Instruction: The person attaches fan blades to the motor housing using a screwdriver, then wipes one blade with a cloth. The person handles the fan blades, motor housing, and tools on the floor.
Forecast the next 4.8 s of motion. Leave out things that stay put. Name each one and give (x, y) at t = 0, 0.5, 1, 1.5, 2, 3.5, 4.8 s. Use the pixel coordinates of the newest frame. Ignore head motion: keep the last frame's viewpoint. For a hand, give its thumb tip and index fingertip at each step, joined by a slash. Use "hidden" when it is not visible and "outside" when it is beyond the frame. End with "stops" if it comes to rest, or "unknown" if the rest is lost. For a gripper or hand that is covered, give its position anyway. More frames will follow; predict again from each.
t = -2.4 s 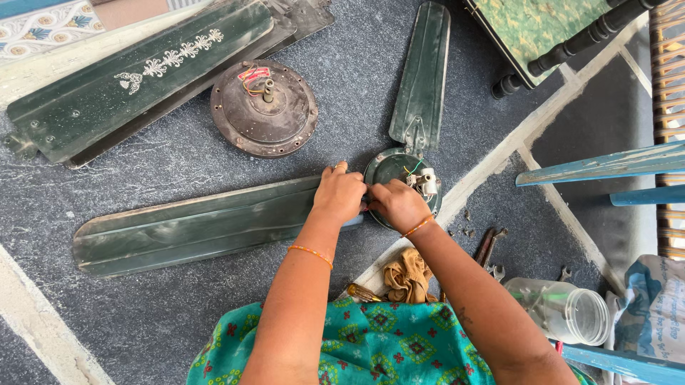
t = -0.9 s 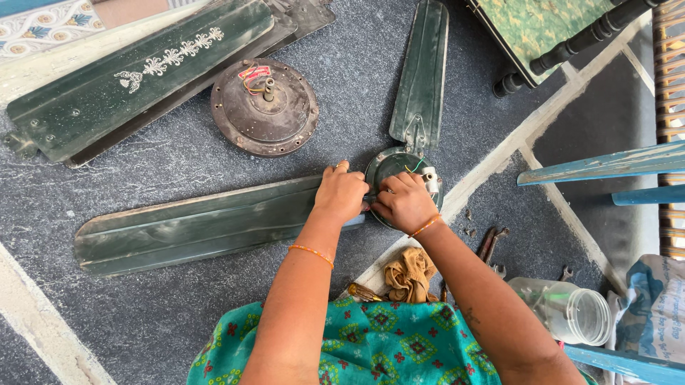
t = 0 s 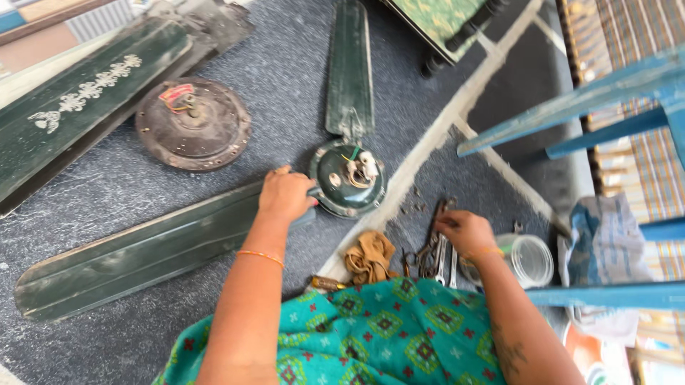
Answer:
yellow-handled screwdriver: (329, 283) (329, 283) (330, 262) (394, 189) (373, 170) (367, 189) (358, 192)
plain dark green fan blade: (161, 251) (185, 271) (185, 271) (172, 258) (179, 251) stops
left hand: (313, 204)/(312, 184) (312, 216)/(310, 191) (322, 238)/(304, 212) (320, 240)/(307, 213) (322, 264)/(308, 221) (322, 271)/(307, 228) (313, 271)/(303, 230)
right hand: (436, 223)/(437, 216) (351, 276)/(355, 270) (335, 277)/(326, 255) (390, 200)/(402, 179) (377, 178)/(387, 148) (378, 189)/(377, 167) (366, 183)/(379, 172)

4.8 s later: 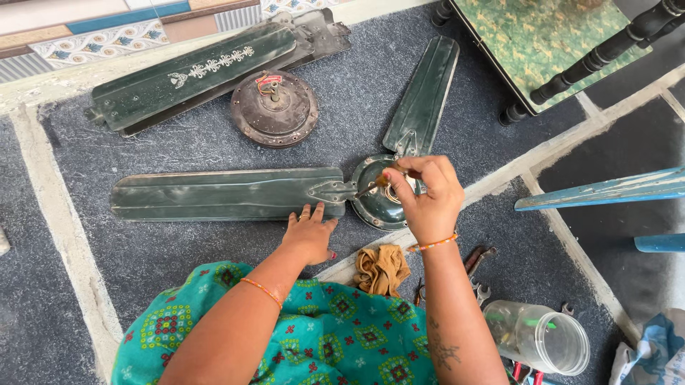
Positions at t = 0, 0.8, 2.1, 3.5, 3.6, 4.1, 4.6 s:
right hand: (388, 172)/(402, 165) (393, 168)/(404, 162) (393, 169)/(396, 166) (380, 174)/(389, 151) (376, 177)/(391, 157) (377, 171)/(398, 168) (380, 184)/(376, 162)

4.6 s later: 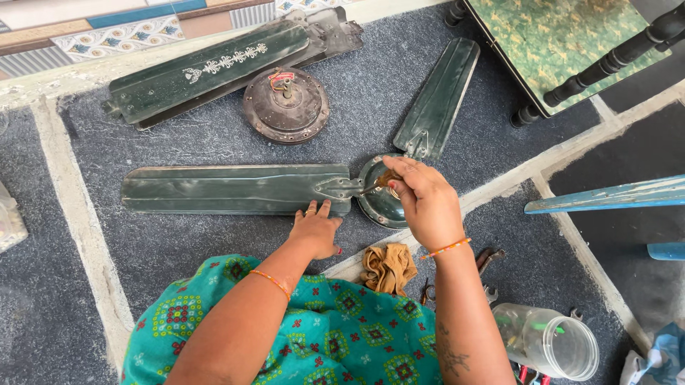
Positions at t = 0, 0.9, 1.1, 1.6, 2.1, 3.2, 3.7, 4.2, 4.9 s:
yellow-handled screwdriver: (384, 180) (384, 177) (385, 176) (393, 178) stops
right hand: (391, 180)/(387, 158) (379, 178)/(388, 160) (385, 175)/(395, 158) (392, 171)/(410, 155) (405, 172)/(420, 152) (406, 173)/(417, 155) (405, 175)/(416, 155) (398, 179)/(410, 154) (386, 178)/(405, 172)

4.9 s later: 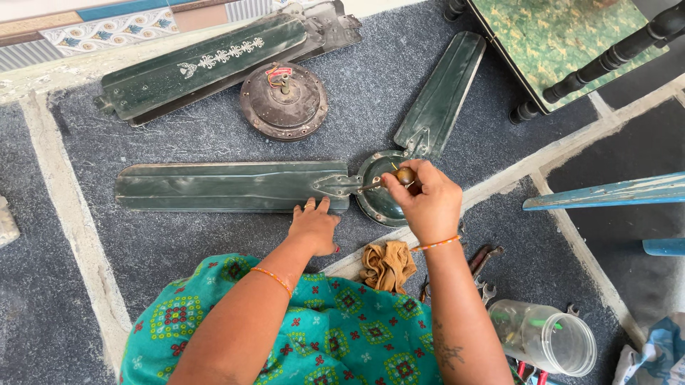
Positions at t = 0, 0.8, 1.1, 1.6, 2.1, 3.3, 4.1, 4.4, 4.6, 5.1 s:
yellow-handled screwdriver: (394, 180) (394, 179) (395, 179) (388, 177) (388, 176) (390, 166) (487, 225) (479, 232) (487, 233) (487, 233)
right hand: (385, 175)/(405, 169) (389, 172)/(410, 162) (389, 171)/(409, 149) (400, 171)/(403, 143) (387, 172)/(405, 158) (388, 171)/(391, 148) (501, 252)/(511, 260) (476, 259)/(485, 256) (462, 247)/(466, 246) (470, 243)/(471, 241)

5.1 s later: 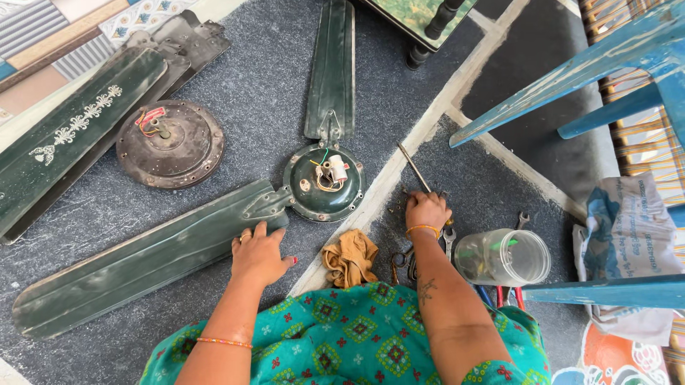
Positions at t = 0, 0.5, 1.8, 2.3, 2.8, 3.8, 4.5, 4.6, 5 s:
plain dark green fan blade: (150, 260) (156, 256) (124, 308) (162, 264) (154, 283) (142, 255) (142, 246) (140, 245) (136, 246)
small metal screw: hidden hidden hidden hidden (370, 218) (371, 201) (371, 168) (360, 160) (357, 158)
left hand: (294, 263)/(282, 230) (298, 262)/(284, 231) (253, 267)/(223, 233) (242, 233)/(217, 212) (291, 184)/(270, 169) (259, 181)/(254, 179) (262, 178)/(256, 172) stops
right hand: (413, 198)/(414, 195) (412, 196)/(413, 196) (411, 230)/(403, 230) (384, 193)/(381, 190) (375, 213)/(374, 209) (374, 202)/(372, 198) (377, 167)/(378, 165) (365, 159)/(367, 157) (362, 158)/(364, 155)

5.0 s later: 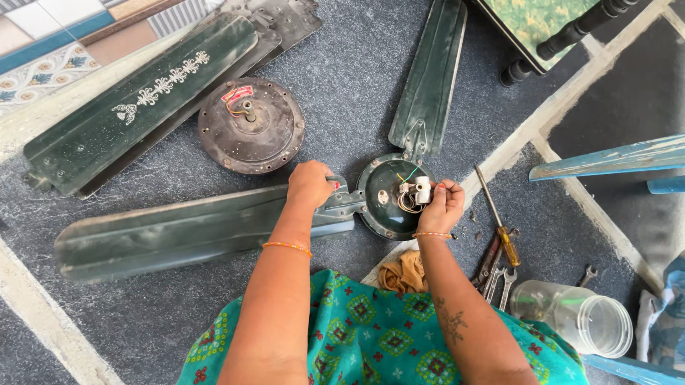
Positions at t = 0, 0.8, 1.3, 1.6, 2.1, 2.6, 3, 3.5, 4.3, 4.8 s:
plain dark green fan blade: (203, 230) (203, 231) (205, 246) stops
small metal screw: (436, 184) (432, 183) (366, 190) (359, 196) (356, 185) (368, 193) (361, 186) (363, 192) (362, 200) (360, 200)
right hand: (441, 185)/(444, 183) (442, 183)/(442, 181) (372, 191)/(368, 187) (366, 199)/(363, 196) (371, 187)/(358, 182) (372, 193)/(370, 170) (367, 188)/(358, 180) (365, 190)/(363, 184) (366, 201)/(365, 194) (364, 201)/(365, 196)

